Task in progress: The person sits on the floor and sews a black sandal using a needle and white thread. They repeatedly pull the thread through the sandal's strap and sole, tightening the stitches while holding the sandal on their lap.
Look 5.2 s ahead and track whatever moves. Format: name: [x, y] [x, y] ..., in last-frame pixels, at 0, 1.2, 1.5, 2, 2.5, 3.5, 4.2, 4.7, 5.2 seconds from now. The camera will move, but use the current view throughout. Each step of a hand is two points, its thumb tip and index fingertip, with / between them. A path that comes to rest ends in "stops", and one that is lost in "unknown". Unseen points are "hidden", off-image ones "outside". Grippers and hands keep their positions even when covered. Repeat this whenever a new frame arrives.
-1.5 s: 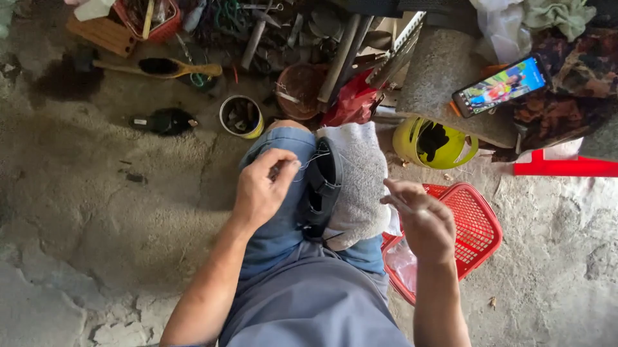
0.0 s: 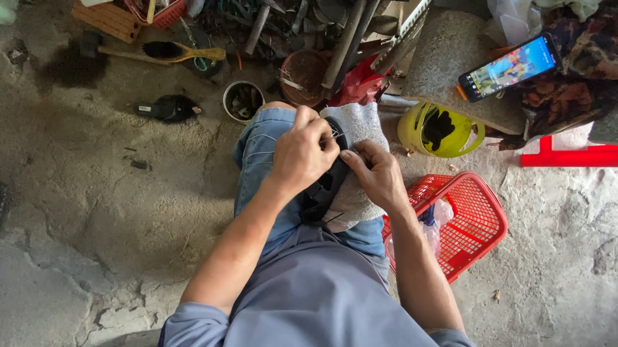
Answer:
sewing needle (awl): [325, 141] [320, 162] [338, 177] [341, 180] [342, 176] [336, 143] [334, 140] [348, 134] [334, 135]
white thread: [326, 137] [318, 145] [262, 165] [268, 163] [265, 162] [265, 162] [265, 162] [311, 149] [358, 135]
left hand: [331, 141]/[323, 141] [313, 155]/[311, 135] [323, 163]/[338, 150] [324, 171]/[338, 148] [325, 166]/[340, 148] [311, 165]/[332, 149] [309, 154]/[334, 139] [324, 142]/[348, 135] [311, 149]/[329, 141]
right hand: [345, 152]/[349, 155] [363, 147]/[367, 125] [358, 147]/[356, 143] [419, 162]/[411, 180] [346, 164]/[355, 158] [350, 156]/[348, 151] [341, 151]/[347, 149] [341, 151]/[350, 147] [380, 143]/[385, 132]

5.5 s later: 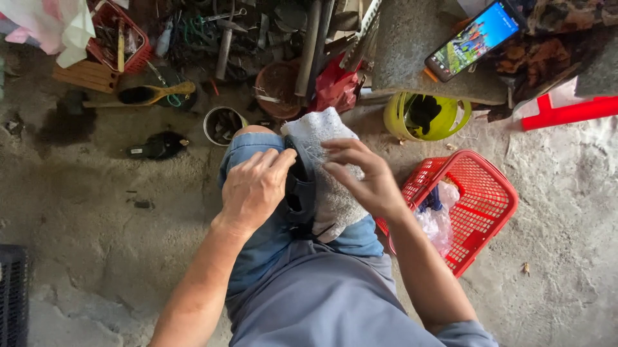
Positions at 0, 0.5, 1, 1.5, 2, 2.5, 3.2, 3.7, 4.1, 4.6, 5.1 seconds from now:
sewing needle (awl): [297, 151] [293, 152] [289, 153] [252, 185] [276, 173] [290, 191] [290, 157] [231, 226] [149, 247] [272, 189] [236, 211]
white thread: [317, 154] [314, 152] [301, 151] [274, 166] [280, 169] [284, 173] [293, 154] [266, 187] [234, 195] [280, 163] [270, 178]
left hand: [283, 164]/[291, 163] [289, 162]/[293, 166] [286, 160]/[282, 156] [255, 195]/[220, 206] [276, 176]/[261, 150] [294, 193]/[281, 209] [293, 160]/[291, 158] [238, 234]/[240, 239] [143, 250]/[139, 258] [266, 183]/[258, 153] [230, 215]/[242, 208]
right hand: [325, 168]/[325, 165] [317, 155]/[312, 147] [316, 158]/[310, 154] [328, 170]/[319, 162] [393, 197]/[389, 205] [296, 172]/[302, 151] [308, 173]/[314, 156] [307, 172]/[313, 155] [375, 160]/[374, 163] [322, 159]/[318, 133] [328, 167]/[334, 171]

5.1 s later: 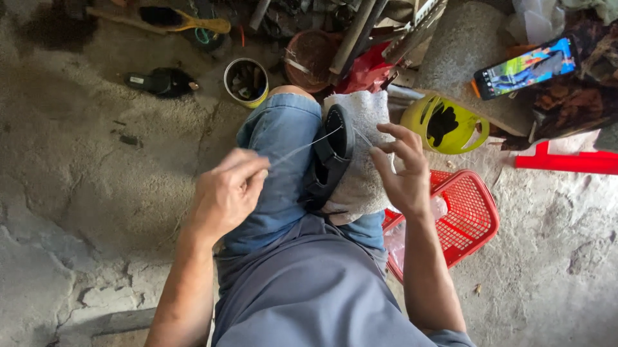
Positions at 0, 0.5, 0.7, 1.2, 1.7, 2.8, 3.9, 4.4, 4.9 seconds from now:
black sandal: [330, 158] [338, 155] [340, 156] [337, 162] [350, 160] [363, 187] [359, 185] [332, 187] [330, 188]
sewing needle (awl): [268, 169] [336, 169] [341, 170] [329, 167] [355, 143] [383, 146] [374, 143] [335, 133] [331, 133]
white thread: [309, 145] [270, 152] [264, 151] [333, 141] [361, 129] stops
left hand: [261, 171]/[275, 167] [327, 153]/[339, 145] [330, 152]/[343, 144] [328, 173]/[332, 142] [332, 167]/[350, 147] [357, 162]/[375, 154] [347, 156]/[371, 146] [313, 139]/[333, 135] [323, 134]/[334, 133]
right hand: [371, 150]/[375, 156] [352, 156]/[359, 137] [363, 154]/[358, 149] [344, 162]/[361, 148] [386, 144]/[381, 148] [388, 161]/[381, 168] [377, 157]/[379, 152] [336, 149]/[349, 138] [335, 151]/[344, 138]

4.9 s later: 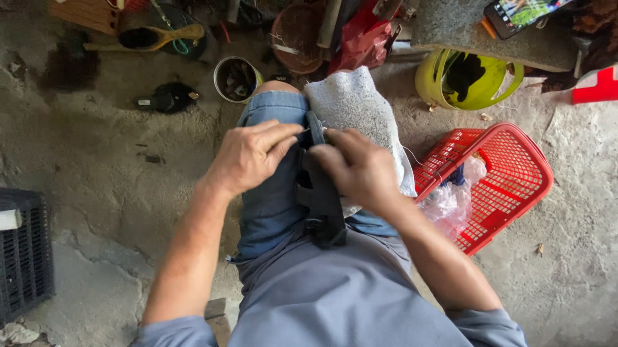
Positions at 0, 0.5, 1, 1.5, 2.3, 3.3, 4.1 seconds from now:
sewing needle (awl): [305, 130] hidden hidden hidden [282, 155] [299, 165] [326, 135]
white thread: [409, 155] [414, 160] [419, 166] [415, 161] [291, 143] [297, 149] [329, 132]
left hand: [296, 134]/[309, 129] [299, 137]/[308, 133] [303, 132]/[307, 135] [306, 136]/[306, 137] [277, 167]/[252, 183] [300, 159]/[284, 180] [320, 142]/[320, 135]
right hand: [313, 149]/[323, 131] [337, 134]/[336, 129] [332, 127]/[328, 119] [333, 135]/[313, 126] [338, 169]/[332, 162] [312, 149]/[319, 126] [342, 162]/[351, 139]

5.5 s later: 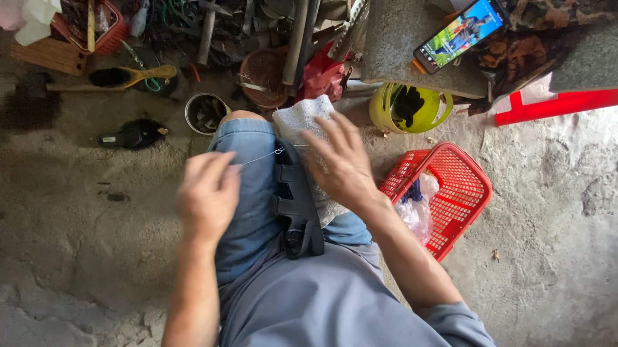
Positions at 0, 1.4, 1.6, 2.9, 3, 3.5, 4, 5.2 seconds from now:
black sandal: [296, 200] [299, 202] [300, 205] [312, 192] [314, 193] [312, 192] [297, 200] [299, 201]
sewing needle (awl): [241, 165] [280, 170] [280, 172] [310, 161] [312, 160] [313, 159] [285, 159] [285, 157]
white thread: [270, 154] [282, 155] [282, 158] [259, 160] [259, 160] [259, 160] [259, 160] [302, 159]
left hand: [236, 165]/[232, 154] [276, 163]/[280, 159] [277, 164]/[282, 160] [291, 190]/[304, 172] [294, 187]/[307, 170] [296, 183]/[307, 167] [263, 172]/[282, 162] [276, 157]/[283, 157]
right hand: [307, 153]/[303, 136] [283, 175]/[306, 161] [283, 177]/[308, 167] [326, 166]/[322, 163] [327, 166]/[323, 163] [325, 164]/[324, 161] [297, 169]/[305, 158] [316, 166]/[309, 161]

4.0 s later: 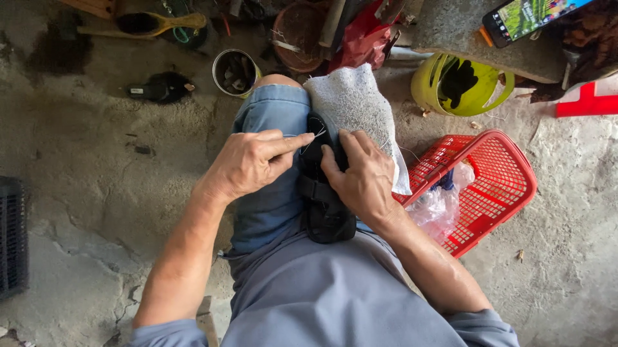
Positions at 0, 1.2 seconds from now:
white thread: [295, 135] [337, 138]
left hand: [290, 146]/[313, 137] [307, 131]/[314, 131]
right hand: [328, 147]/[338, 136] [353, 148]/[345, 141]

